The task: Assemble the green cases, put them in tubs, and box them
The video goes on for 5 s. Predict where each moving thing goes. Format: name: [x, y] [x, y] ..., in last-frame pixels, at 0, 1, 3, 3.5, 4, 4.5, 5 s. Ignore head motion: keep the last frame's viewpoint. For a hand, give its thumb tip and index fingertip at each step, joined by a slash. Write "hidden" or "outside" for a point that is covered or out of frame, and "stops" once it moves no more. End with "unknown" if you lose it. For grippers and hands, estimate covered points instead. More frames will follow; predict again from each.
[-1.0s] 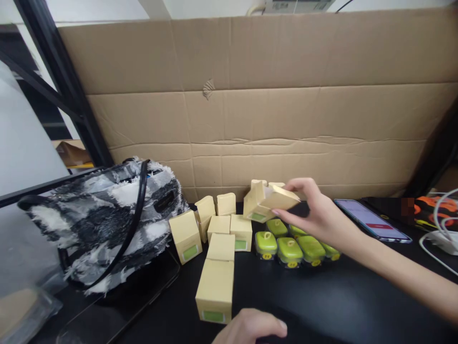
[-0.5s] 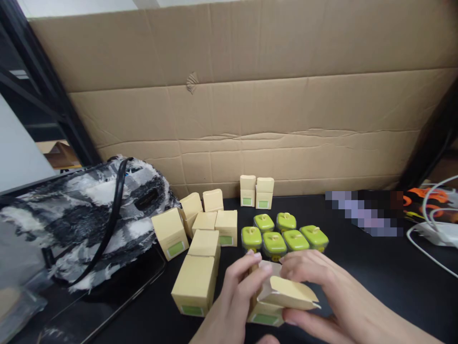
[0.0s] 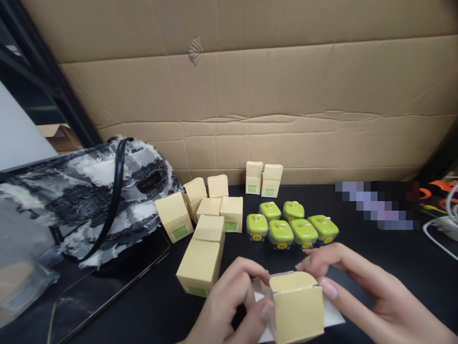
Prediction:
small tub with green lid: [323, 229] [323, 229] [290, 298] [288, 304] [287, 299] [288, 297] hidden
left hand: [264, 303]/[258, 333] outside/[267, 253] [279, 334]/[271, 268] outside/[269, 266] [270, 294]/[263, 270] [267, 303]/[272, 301] [274, 321]/[285, 302]
right hand: [314, 280]/[309, 284] [327, 232]/[312, 204] [298, 327]/[296, 300] [320, 313]/[296, 280] [312, 277]/[304, 267] [305, 298]/[310, 305] outside/[299, 298]

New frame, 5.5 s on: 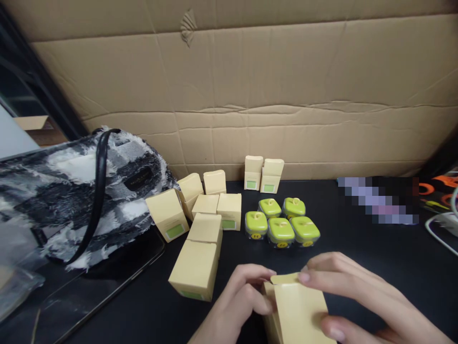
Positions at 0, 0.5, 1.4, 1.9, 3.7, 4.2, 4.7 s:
small yellow carton with green label: [296, 312] [294, 313] [294, 315] [297, 225] [240, 194] stops
small yellow carton with green label: [271, 177] [271, 177] [271, 177] [271, 177] [277, 164] [293, 267] [299, 315]
left hand: [280, 330]/[276, 319] [235, 312]/[254, 291] outside/[286, 293] [280, 343]/[257, 261] unknown
right hand: [316, 325]/[299, 288] [311, 315]/[298, 282] [314, 340]/[287, 298] [314, 237]/[308, 203] [276, 164]/[276, 157] [302, 278]/[285, 232] [346, 282]/[301, 284]

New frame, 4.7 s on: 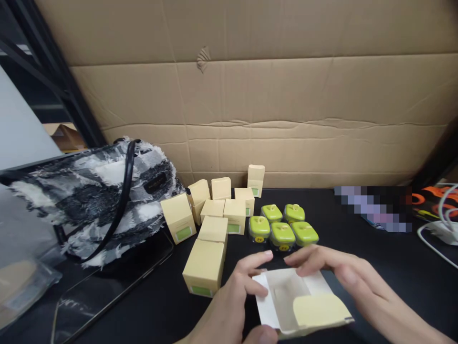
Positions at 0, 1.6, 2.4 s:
small yellow carton with green label: [301, 304] [291, 308] [294, 313]
small tub with green lid: [305, 234] [305, 234] [316, 245]
left hand: outside/[266, 299] [274, 341]/[266, 273] outside/[268, 274]
right hand: [338, 267]/[301, 278] [314, 240]/[307, 224] [321, 233]/[324, 238]

